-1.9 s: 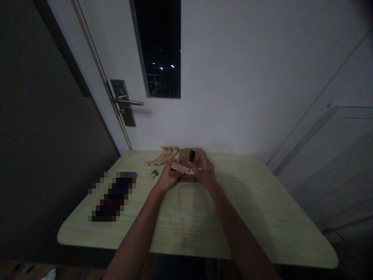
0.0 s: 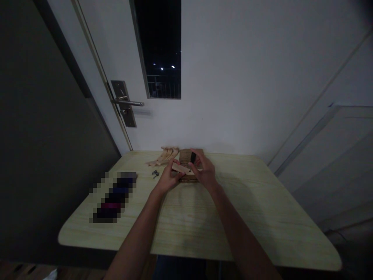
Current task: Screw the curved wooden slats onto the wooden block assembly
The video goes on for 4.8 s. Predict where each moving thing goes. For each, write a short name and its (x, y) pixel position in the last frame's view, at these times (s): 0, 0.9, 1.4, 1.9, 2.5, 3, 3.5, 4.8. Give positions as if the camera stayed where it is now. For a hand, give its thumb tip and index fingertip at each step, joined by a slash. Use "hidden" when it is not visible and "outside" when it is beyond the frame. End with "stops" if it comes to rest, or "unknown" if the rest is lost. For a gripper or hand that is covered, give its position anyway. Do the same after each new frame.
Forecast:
right hand: (190, 163)/(190, 151) (191, 163)/(190, 151) (190, 163)/(191, 152) (188, 164)/(190, 152) (187, 165)/(190, 153) (191, 162)/(191, 152) (189, 163)/(191, 152) (193, 159)/(199, 148)

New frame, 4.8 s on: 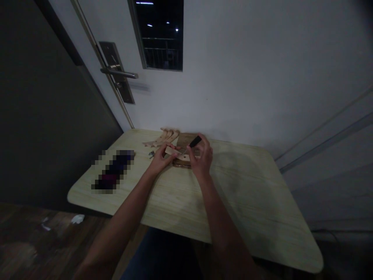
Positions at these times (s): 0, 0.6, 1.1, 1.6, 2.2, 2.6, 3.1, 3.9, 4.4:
black-handled screwdriver: (194, 144) (192, 146) (195, 144) (209, 142) (209, 139) (208, 142) stops
curved wooden slat: (171, 140) (171, 140) (171, 139) (189, 127) (190, 146) (189, 149) stops
left hand: (178, 153)/(174, 149) (164, 145)/(169, 142) (163, 143)/(166, 142) (177, 136)/(181, 131) (182, 145)/(182, 146) (182, 145)/(181, 148) (179, 147)/(181, 149) (178, 144)/(180, 145) (177, 144)/(181, 145)
right hand: (187, 146)/(197, 134) (187, 147)/(195, 136) (191, 145)/(200, 136) (211, 141)/(217, 131) (199, 138)/(202, 138) (199, 141)/(201, 147) (198, 140)/(201, 147) (200, 139)/(206, 150) (201, 140)/(206, 150)

